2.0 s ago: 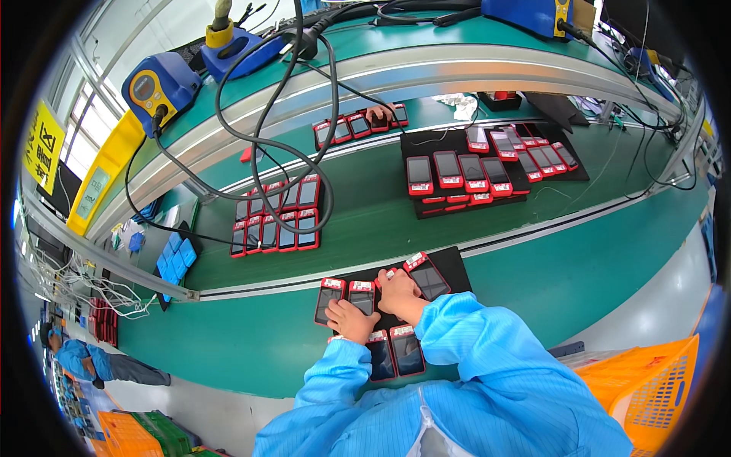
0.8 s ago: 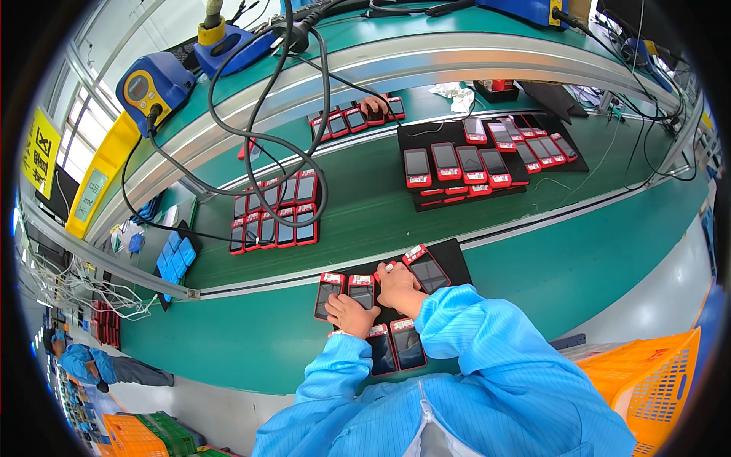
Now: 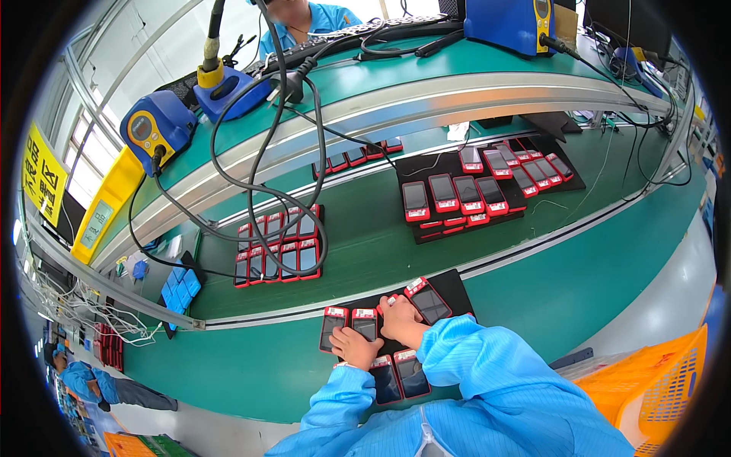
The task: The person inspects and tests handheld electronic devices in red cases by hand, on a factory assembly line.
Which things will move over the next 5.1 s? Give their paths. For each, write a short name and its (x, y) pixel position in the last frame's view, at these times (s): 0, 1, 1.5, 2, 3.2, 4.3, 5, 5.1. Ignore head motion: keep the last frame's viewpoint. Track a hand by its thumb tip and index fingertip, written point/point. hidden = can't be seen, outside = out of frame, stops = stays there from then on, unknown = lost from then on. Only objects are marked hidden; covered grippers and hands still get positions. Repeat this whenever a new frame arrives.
red handheld device with white label: (364, 326) (363, 325) (363, 326) (364, 326) (364, 322) (378, 367) (379, 388) (379, 386)
red handheld device with white label: (397, 313) (397, 312) (396, 312) (396, 312) (394, 315) (438, 312) (434, 331) (432, 335)
left hand: (380, 342)/(346, 331) (380, 342)/(346, 331) (379, 343)/(346, 332) (379, 342)/(347, 332) (376, 337)/(347, 327) (352, 363)/(388, 349) (356, 393)/(386, 363) (355, 391)/(384, 361)
right hand: (387, 331)/(386, 295) (387, 332)/(386, 294) (387, 332)/(386, 295) (387, 332)/(385, 295) (384, 325)/(404, 291) (462, 294)/(423, 300) (466, 308)/(410, 316) (464, 311)/(407, 322)

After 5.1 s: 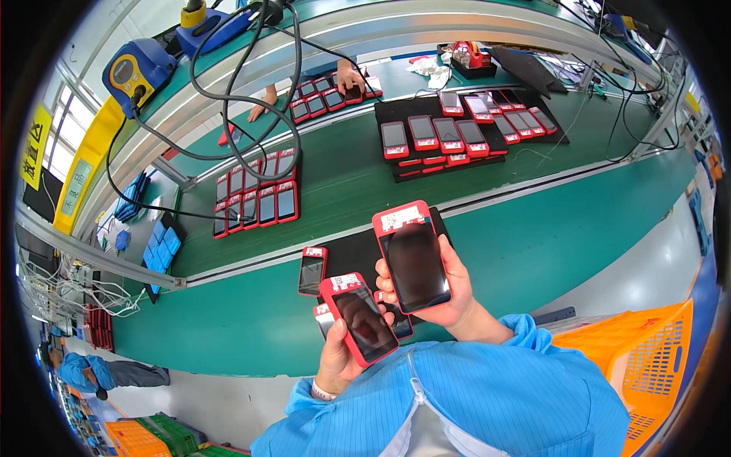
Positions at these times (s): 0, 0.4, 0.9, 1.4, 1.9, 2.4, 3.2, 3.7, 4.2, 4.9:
red handheld device with white label: (359, 320) (359, 317) (357, 307) (386, 340) (380, 343) (375, 333) (313, 333) (310, 314) (312, 296) (330, 303)
red handheld device with white label: (412, 258) (408, 267) (405, 266) (408, 265) (408, 270) (410, 264) (345, 244) (351, 204) (338, 168) (395, 81)
left hand: (333, 324)/(364, 294) (350, 312)/(363, 300) (344, 307)/(368, 281) (375, 339)/(394, 319) (362, 341)/(387, 327) (356, 338)/(380, 314) (292, 343)/(320, 316) (288, 322)/(319, 299) (290, 301)/(320, 283) (307, 307)/(336, 288)
right hand: (445, 233)/(386, 244) (444, 239)/(380, 255) (439, 239)/(379, 255) (441, 239)/(384, 253) (439, 240)/(384, 254) (442, 236)/(386, 249) (369, 224)/(350, 234) (371, 191)/(359, 200) (355, 187)/(362, 178) (398, 249)/(422, 223)

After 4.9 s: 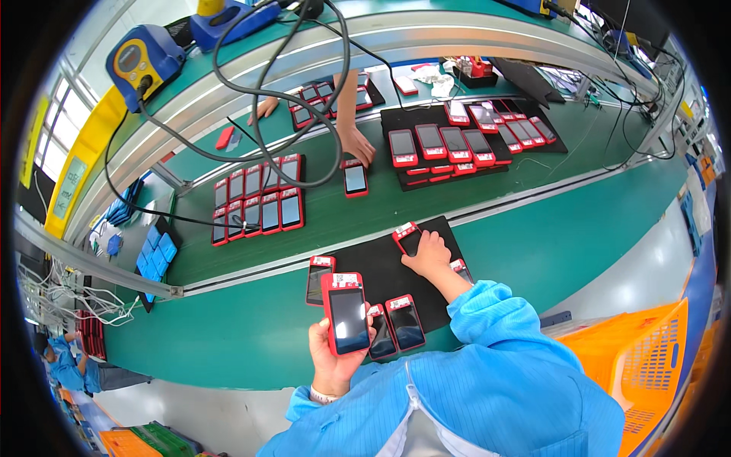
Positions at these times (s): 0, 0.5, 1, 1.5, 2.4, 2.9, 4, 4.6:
red handheld device with white label: (346, 313) (350, 309) (360, 298) (361, 296) (361, 288) (361, 291) (332, 297) (335, 295)
red handheld device with white label: (412, 243) (404, 253) (398, 275) (390, 276) (385, 271) (385, 274) (388, 250) (413, 226)
left hand: (324, 319)/(351, 297) (326, 315)/(354, 292) (341, 303)/(360, 278) (341, 303)/(361, 277) (341, 297)/(361, 268) (343, 299)/(362, 270) (311, 306)/(334, 277) (313, 305)/(337, 279)
right hand: (405, 257)/(427, 231) (395, 273)/(405, 257) (387, 300)/(399, 272) (379, 307)/(392, 259) (376, 299)/(388, 255) (377, 302)/(389, 254) (381, 270)/(402, 232) (403, 234)/(423, 221)

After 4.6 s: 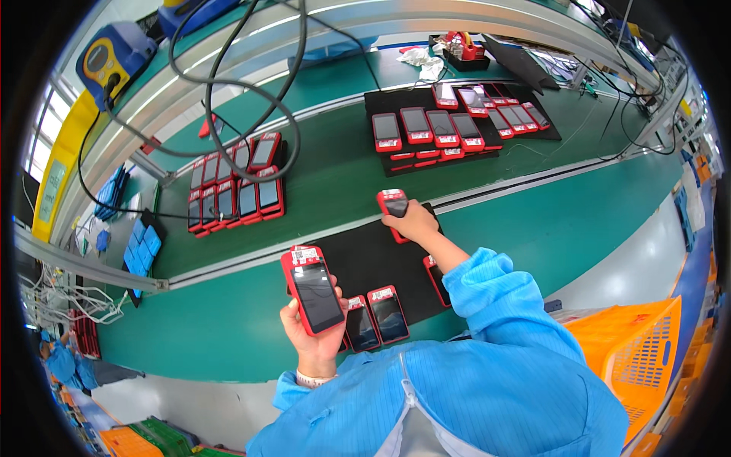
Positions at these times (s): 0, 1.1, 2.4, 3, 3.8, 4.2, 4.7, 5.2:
red handheld device with white label: (313, 289) (325, 284) (394, 271) (386, 267) (400, 274) stops
red handheld device with white label: (397, 215) (412, 221) stops
red handheld device with white label: (300, 273) (300, 273) (304, 269) (307, 280) (371, 331) (369, 331) (359, 324) (327, 323)
left hand: (290, 300)/(316, 273) (302, 290)/(330, 267) (319, 273)/(286, 262) (279, 282)/(304, 262) (350, 321)/(378, 315) (358, 326)/(375, 314) (344, 327)/(367, 304) (306, 337)/(337, 289)
right hand: (387, 222)/(409, 208) (397, 239)/(410, 223) (412, 251)/(379, 260) (401, 244)/(367, 258) (416, 245)/(381, 267) (421, 245)/(386, 260) (420, 242)/(378, 260) (428, 232)/(363, 260)

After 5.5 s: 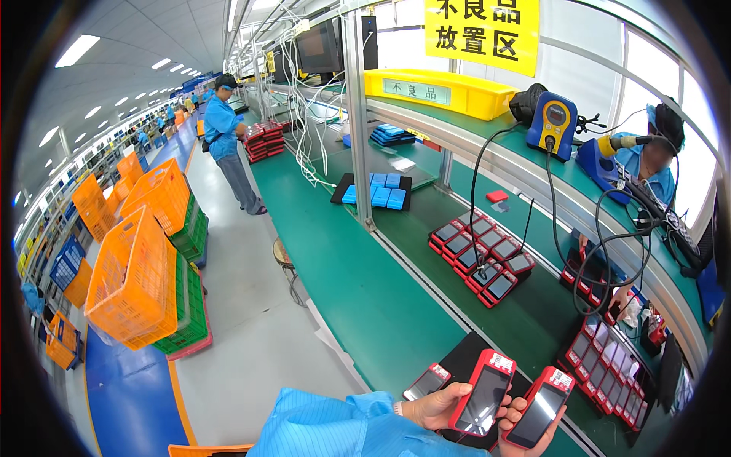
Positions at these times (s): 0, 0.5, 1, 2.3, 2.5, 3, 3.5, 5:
red handheld device with white label: (539, 409) (545, 410) (551, 410) (537, 395) (508, 384) (503, 376) stops
red handheld device with white label: (487, 388) (491, 396) (498, 397) (510, 374) (483, 353) (470, 350) stops
red handheld device with white label: (426, 384) (426, 384) (426, 384) (426, 384) (426, 384) (426, 384) (430, 383) (500, 409)
red handheld device with white label: (461, 423) (461, 423) (461, 423) (461, 423) (461, 423) (461, 423) (458, 418) (550, 422)
right hand: (569, 406)/(532, 384) (572, 408)/(531, 398) (570, 410)/(532, 408) (535, 400)/(513, 384) (514, 386)/(498, 376) (485, 394)/(499, 390) (441, 416)/(475, 412) (548, 418)/(537, 401)

